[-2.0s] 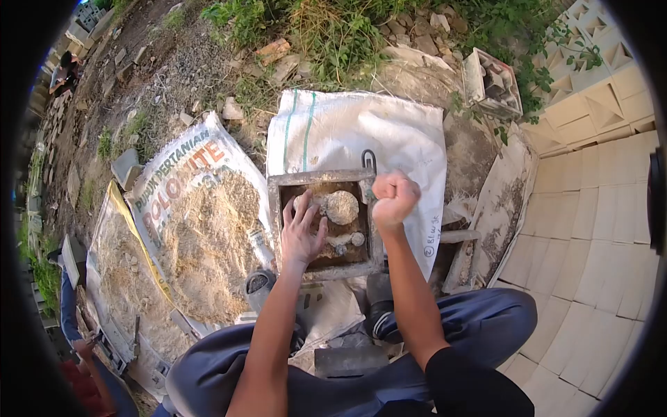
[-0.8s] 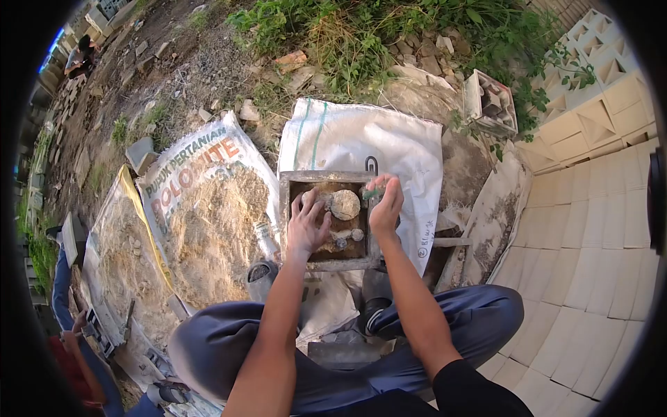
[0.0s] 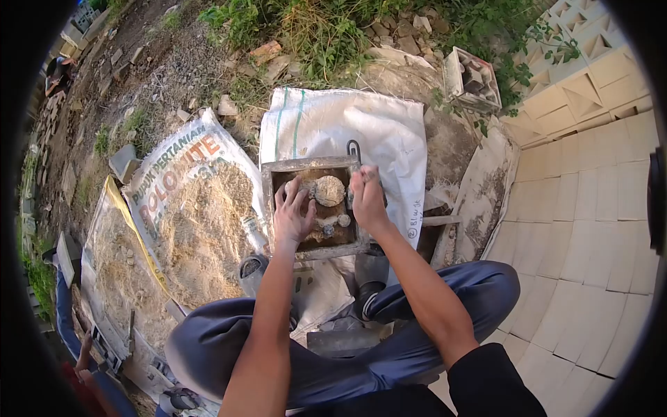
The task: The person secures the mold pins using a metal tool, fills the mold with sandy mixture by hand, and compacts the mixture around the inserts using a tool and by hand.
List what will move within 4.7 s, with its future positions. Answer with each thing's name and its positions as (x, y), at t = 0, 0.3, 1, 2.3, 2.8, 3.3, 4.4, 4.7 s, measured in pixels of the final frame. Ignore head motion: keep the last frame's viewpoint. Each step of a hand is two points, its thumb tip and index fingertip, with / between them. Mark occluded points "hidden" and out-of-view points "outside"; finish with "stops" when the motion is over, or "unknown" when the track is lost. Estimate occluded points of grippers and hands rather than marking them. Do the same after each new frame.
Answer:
short metal tamping tool: (356, 188) (364, 191) (364, 228) (368, 222) (356, 216) (362, 221) stops
right hand: (357, 165)/(360, 166) (359, 185)/(361, 190) (372, 214)/(370, 218) (378, 202)/(375, 208) (362, 206)/(362, 207) (359, 212)/(359, 213) (370, 210)/(365, 214) (372, 209)/(368, 215)

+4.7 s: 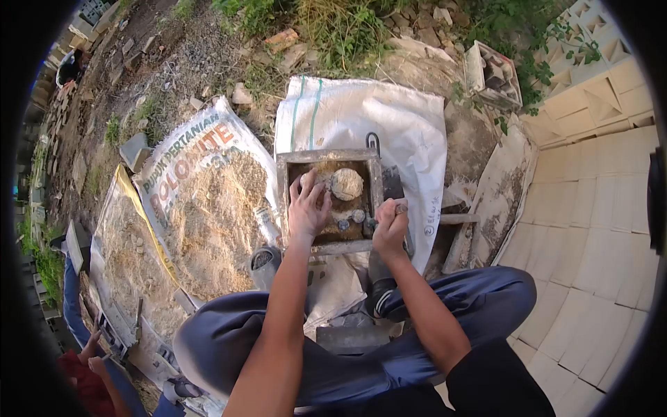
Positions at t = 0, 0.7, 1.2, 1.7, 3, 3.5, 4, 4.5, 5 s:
short metal tamping tool: (377, 221) (376, 185) (370, 164) (376, 175) (375, 185) (375, 200) (374, 223) (378, 229) (378, 219)
left hand: (327, 196)/(323, 185) (326, 196)/(323, 185) (327, 195)/(324, 188) (327, 199)/(323, 198) (327, 195)/(322, 195) (326, 200)/(321, 200) (324, 202)/(320, 202) (325, 199)/(320, 199) (324, 192)/(320, 192)
right hand: (391, 206)/(387, 212) (381, 175)/(375, 182) (371, 153)/(373, 158) (391, 156)/(384, 168) (389, 163)/(384, 168) (390, 177)/(385, 190) (399, 206)/(389, 215) (397, 218)/(391, 223) (403, 202)/(396, 207)

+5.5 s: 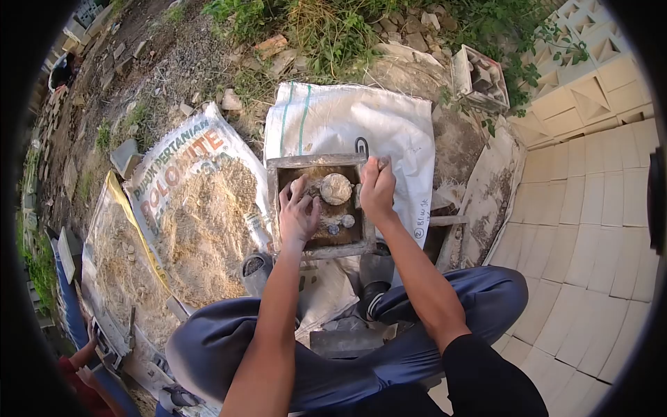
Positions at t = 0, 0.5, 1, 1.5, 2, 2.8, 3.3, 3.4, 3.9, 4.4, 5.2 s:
short metal tamping tool: (364, 186) (352, 166) (346, 162) (310, 155) (293, 162) (288, 161) (326, 158) (331, 153) (302, 151) (288, 153) (345, 154)
left hand: (317, 200)/(311, 202) (316, 201)/(313, 199) (274, 198)/(269, 200) stops
right hand: (371, 161)/(369, 170) (366, 143)/(363, 160) (369, 126)/(368, 150) (332, 137)/(343, 155) (299, 137)/(310, 159) (300, 144)/(309, 163) (344, 143)/(357, 159) (354, 136)/(363, 153) (323, 130)/(333, 149) (300, 134)/(311, 157) (362, 139)/(369, 155)

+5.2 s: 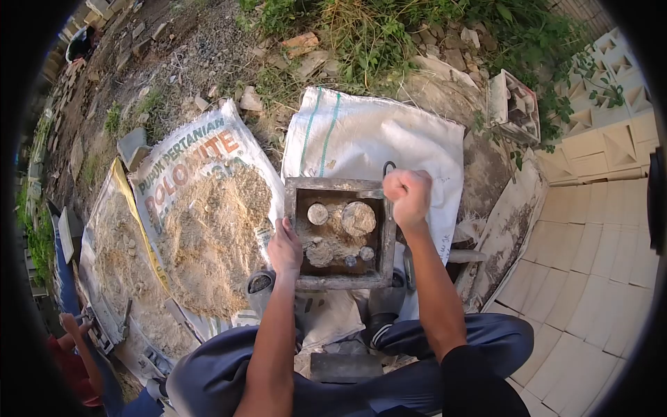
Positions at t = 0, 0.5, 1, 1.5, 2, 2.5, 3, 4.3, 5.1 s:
short metal tamping tool: (379, 194) (366, 195) (332, 193) (351, 199) (361, 213) (343, 217) (308, 212) (305, 279) (301, 281)
left hand: (288, 221)/(287, 226) (288, 225)/(287, 229) (287, 221)/(286, 226) (288, 221)/(286, 223) (329, 228)/(328, 203) (340, 206)/(341, 199) (325, 182)/(319, 206) (298, 257)/(287, 230) (260, 260)/(277, 257)
right hand: (402, 181)/(406, 199) (385, 182)/(391, 204) (348, 164)/(360, 189) (346, 204)/(356, 177) (404, 243)/(402, 223) (454, 217)/(446, 197) (439, 251)/(437, 242) (300, 262)/(300, 251) (305, 246)/(310, 275)

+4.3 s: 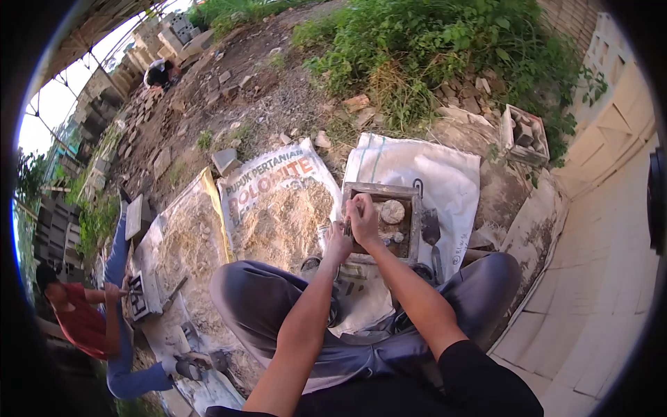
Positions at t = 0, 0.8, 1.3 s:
left hand: (347, 235)/(342, 216) (318, 244)/(331, 247) (326, 235)/(330, 240)
right hand: (348, 202)/(349, 205) (353, 203)/(353, 224) (357, 188)/(359, 205)

